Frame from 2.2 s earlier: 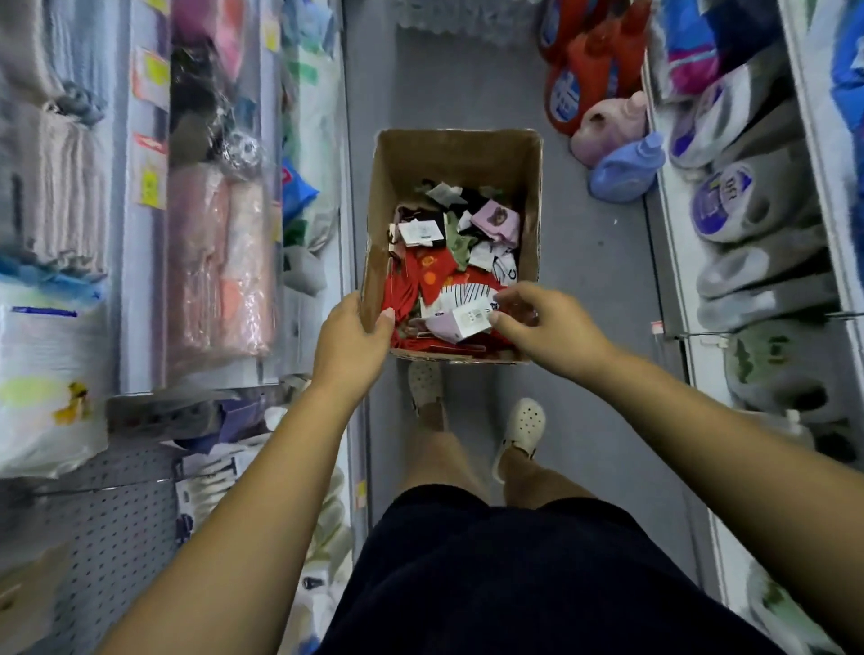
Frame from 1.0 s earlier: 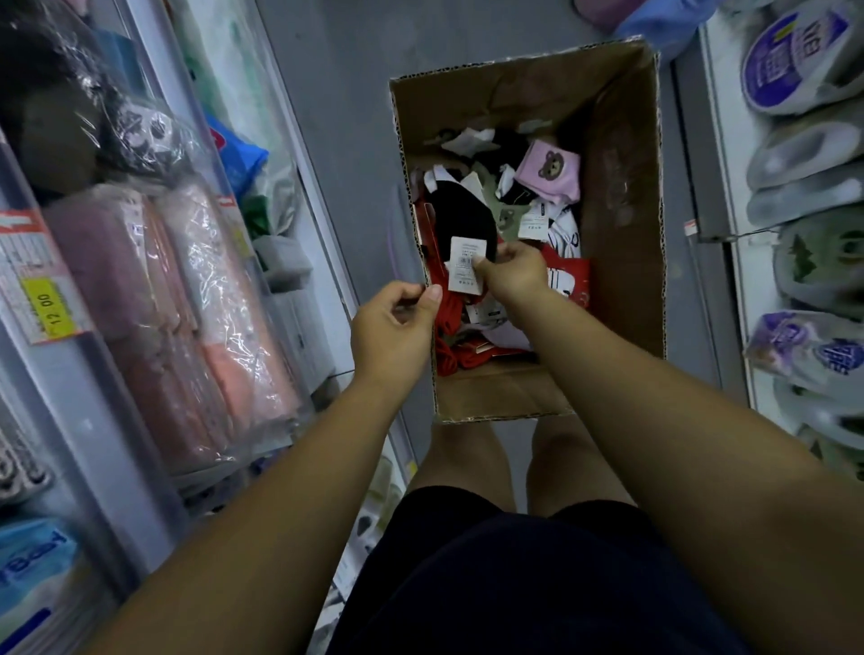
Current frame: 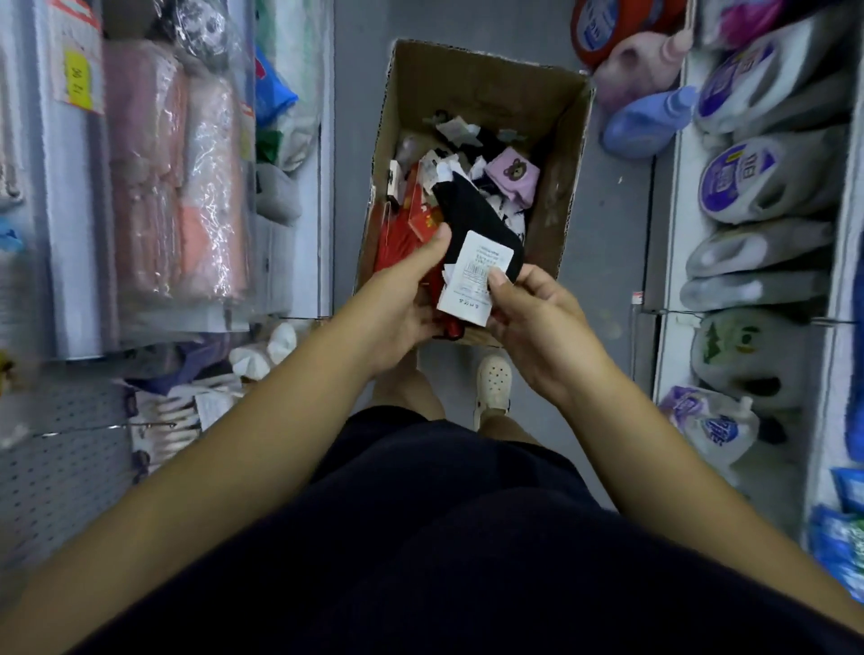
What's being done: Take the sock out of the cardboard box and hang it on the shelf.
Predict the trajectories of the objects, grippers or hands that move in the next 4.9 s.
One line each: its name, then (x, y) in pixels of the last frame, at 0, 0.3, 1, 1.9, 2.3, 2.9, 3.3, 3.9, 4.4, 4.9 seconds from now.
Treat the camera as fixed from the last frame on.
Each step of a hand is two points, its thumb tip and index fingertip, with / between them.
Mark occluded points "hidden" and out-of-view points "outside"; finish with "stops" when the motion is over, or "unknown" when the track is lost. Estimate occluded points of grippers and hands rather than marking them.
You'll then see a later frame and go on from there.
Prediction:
black sock with white label: (475, 236) (505, 313) (389, 574) outside outside outside hidden hidden hidden hidden
red sock with gold emblem: (439, 281) (432, 314) (389, 514) outside outside outside hidden hidden hidden hidden
left hand: (453, 231)/(465, 259) (481, 332)/(485, 322) (345, 652)/(363, 553) outside outside unknown
right hand: (490, 276)/(485, 273) (527, 370)/(525, 357) outside outside outside unknown

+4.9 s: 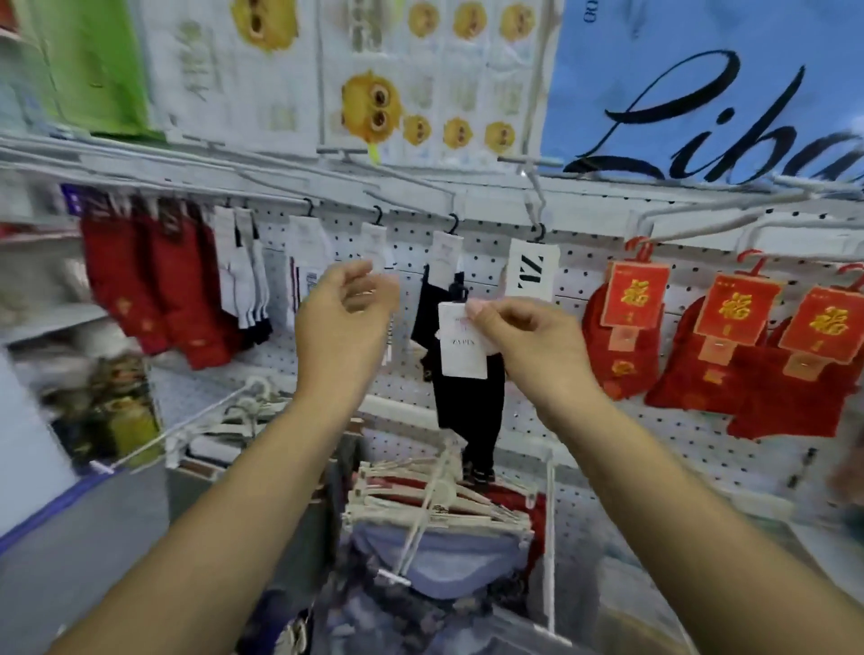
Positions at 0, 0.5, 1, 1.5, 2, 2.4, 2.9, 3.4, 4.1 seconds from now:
black sock with white label: (468, 385) (446, 308) (445, 313) (452, 317) (452, 317) hidden hidden hidden hidden
left hand: (391, 277)/(377, 265) (407, 210)/(407, 207) (406, 213)/(404, 219) (395, 320)/(393, 288) (381, 634)/(395, 587) outside unknown
right hand: (473, 300)/(469, 324) (459, 225)/(452, 244) (444, 237)/(450, 252) (440, 344)/(476, 308) outside unknown

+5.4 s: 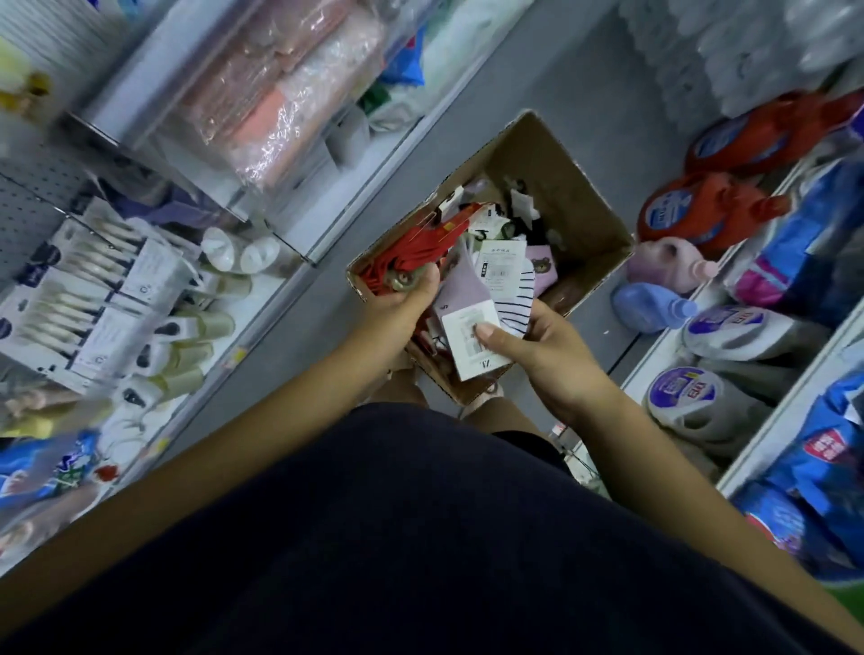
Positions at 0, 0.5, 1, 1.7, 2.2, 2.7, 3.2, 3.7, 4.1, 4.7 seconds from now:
purple bear sock with ZL label: (463, 308) (485, 434) (339, 610) outside outside outside outside hidden hidden hidden
white sock with black stripes: (506, 290) (565, 445) (446, 593) outside outside outside outside outside hidden hidden
left hand: (439, 271)/(445, 308) (464, 400)/(478, 382) (333, 595)/(284, 564) outside outside outside outside unknown
right hand: (482, 327)/(478, 302) (567, 460)/(548, 424) (454, 618)/(426, 577) outside outside outside outside unknown

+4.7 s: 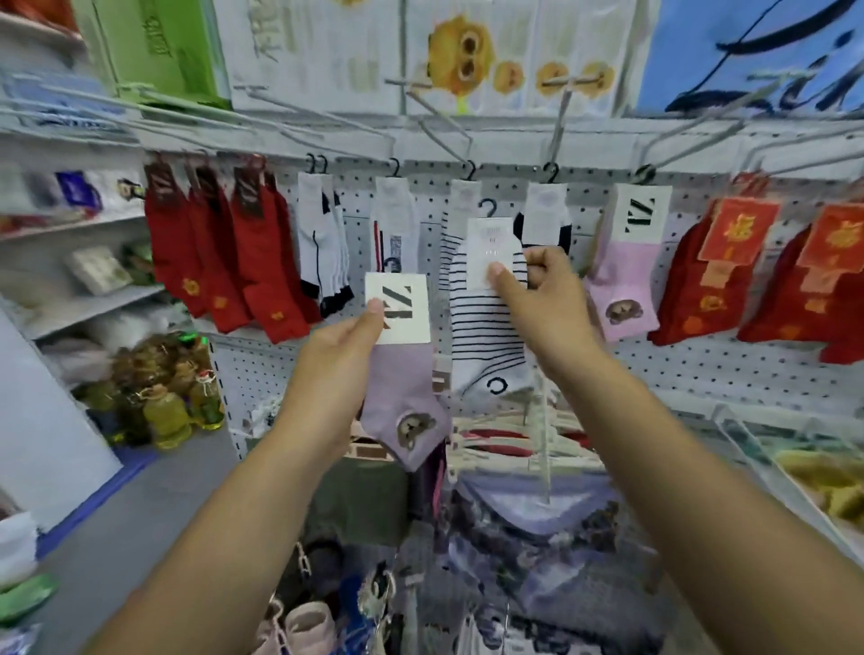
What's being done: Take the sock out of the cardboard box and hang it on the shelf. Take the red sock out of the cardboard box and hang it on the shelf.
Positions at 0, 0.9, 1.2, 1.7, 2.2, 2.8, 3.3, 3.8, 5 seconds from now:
purple bear sock with ZL label: (401, 371) (465, 319) (580, 322) (644, 253) (643, 255) (645, 270) hidden hidden hidden
white sock with black stripes: (487, 313) (461, 239) (461, 239) (461, 239) (461, 239) (461, 239) hidden hidden hidden
left hand: (381, 301)/(405, 315) (461, 262)/(478, 276) (559, 252)/(565, 264) (578, 182)/(557, 163) (568, 196)/(552, 164) (582, 367)/(577, 321) outside outside outside
right hand: (494, 263)/(513, 263) (514, 236)/(503, 248) (621, 262)/(620, 245) (673, 185)/(670, 166) (667, 197)/(664, 172) (676, 411)/(684, 371) outside unknown

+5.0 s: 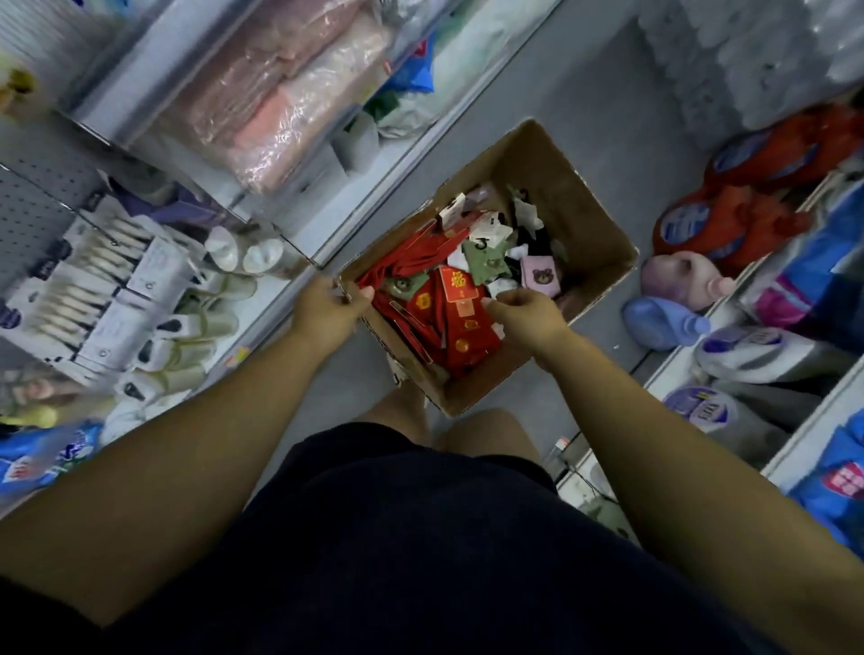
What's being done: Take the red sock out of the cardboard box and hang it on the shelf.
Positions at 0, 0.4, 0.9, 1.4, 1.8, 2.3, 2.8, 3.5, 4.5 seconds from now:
red sock with gold emblem: (462, 313) (459, 304) (436, 305) (434, 305) (414, 288) (351, 285) (353, 280) (510, 453) outside
plain red sock with red and gold label: (425, 247) (425, 247) (425, 247) (425, 247) (425, 247) (431, 243) (452, 255) (590, 448) outside
left hand: (370, 290)/(354, 289) (353, 289)/(340, 286) (355, 284)/(342, 282) (357, 289)/(337, 298) (408, 270)/(412, 286) (339, 273)/(340, 288) (346, 264)/(349, 279) (519, 372)/(512, 340) outside
right hand: (482, 299)/(494, 305) (459, 295)/(470, 301) (433, 298)/(446, 310) (445, 314)/(449, 317) (444, 296)/(433, 301) (435, 233)/(439, 253) (469, 263)/(474, 285) (601, 399)/(566, 416) outside

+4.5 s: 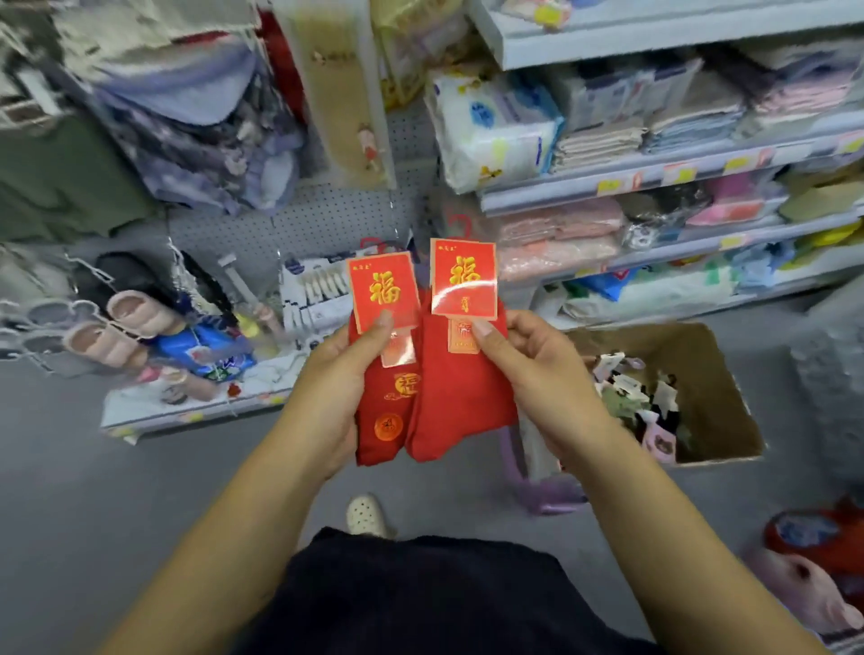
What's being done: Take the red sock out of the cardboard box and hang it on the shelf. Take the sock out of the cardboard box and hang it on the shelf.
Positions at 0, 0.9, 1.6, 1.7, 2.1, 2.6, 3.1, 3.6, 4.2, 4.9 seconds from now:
red sock with gold emblem: (389, 358) outside outside outside outside outside outside outside hidden hidden
plain red sock with red and gold label: (462, 348) outside outside outside outside outside outside outside hidden hidden
left hand: (397, 317)/(410, 314) outside outside outside outside outside outside outside (360, 361)/(369, 331) (553, 410)/(540, 382)
right hand: (480, 325)/(471, 324) outside outside outside outside outside outside outside (438, 406)/(464, 384) (639, 484)/(648, 474)

